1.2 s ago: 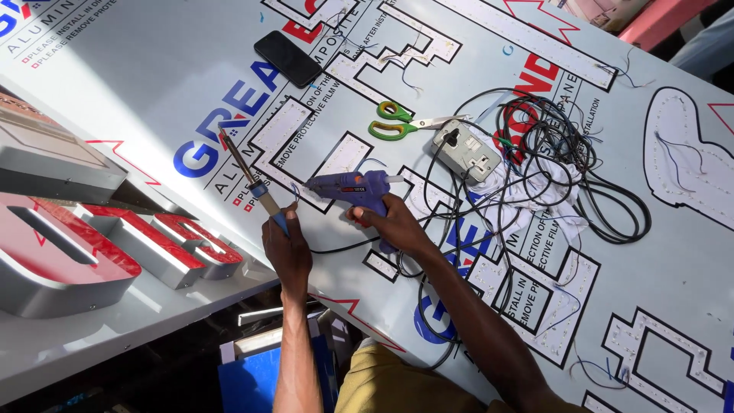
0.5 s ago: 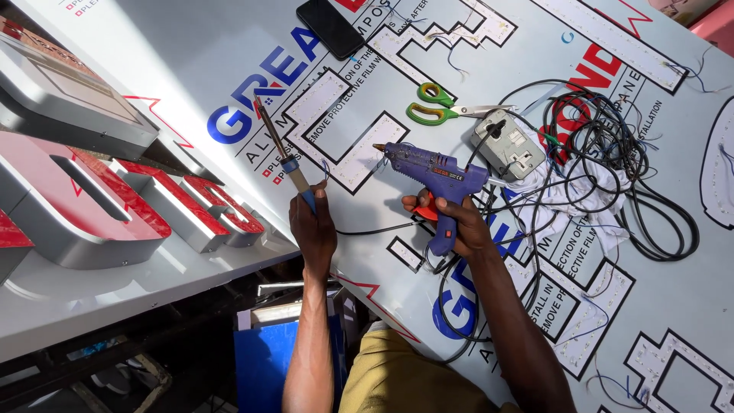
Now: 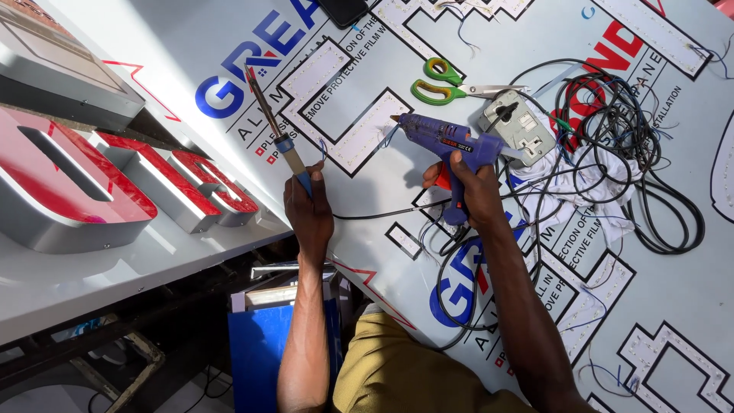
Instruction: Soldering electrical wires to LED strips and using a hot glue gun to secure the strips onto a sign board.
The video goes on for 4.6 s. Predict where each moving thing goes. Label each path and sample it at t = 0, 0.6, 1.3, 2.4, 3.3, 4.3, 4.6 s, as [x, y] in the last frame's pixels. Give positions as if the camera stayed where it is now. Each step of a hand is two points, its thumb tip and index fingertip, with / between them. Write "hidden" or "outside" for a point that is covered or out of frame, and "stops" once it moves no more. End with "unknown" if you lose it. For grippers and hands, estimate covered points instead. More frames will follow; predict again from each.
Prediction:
purple hot glue gun: [455, 148] [389, 154] [383, 155] [402, 169] [450, 113] [443, 123] [437, 117]
right hand: [457, 150]/[436, 154] [382, 156]/[384, 178] [373, 163]/[382, 183] [393, 185]/[396, 187] [444, 111]/[428, 132] [431, 130]/[437, 143] [423, 122]/[433, 133]

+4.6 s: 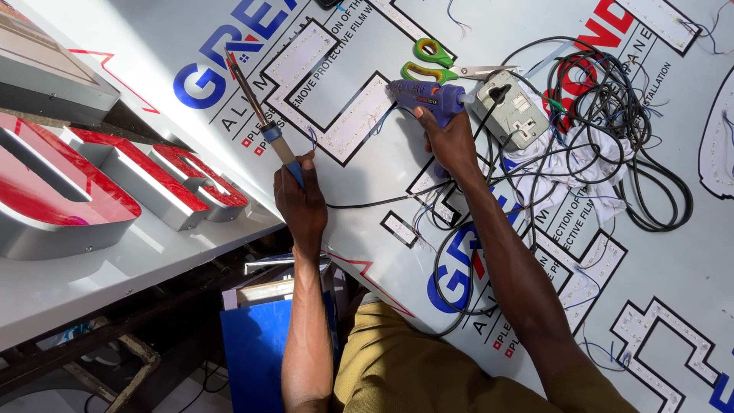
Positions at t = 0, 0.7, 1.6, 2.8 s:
purple hot glue gun: [429, 99] [419, 91] [375, 122] [314, 91]
blue-handled soldering iron: [272, 133] [270, 133] [237, 123] [239, 104]
left hand: [302, 162]/[309, 161] [302, 161]/[308, 162] [279, 148]/[289, 145] [276, 132]/[283, 124]
right hand: [415, 105]/[426, 116] [409, 97]/[416, 110] [372, 130]/[362, 124] [305, 105]/[312, 118]

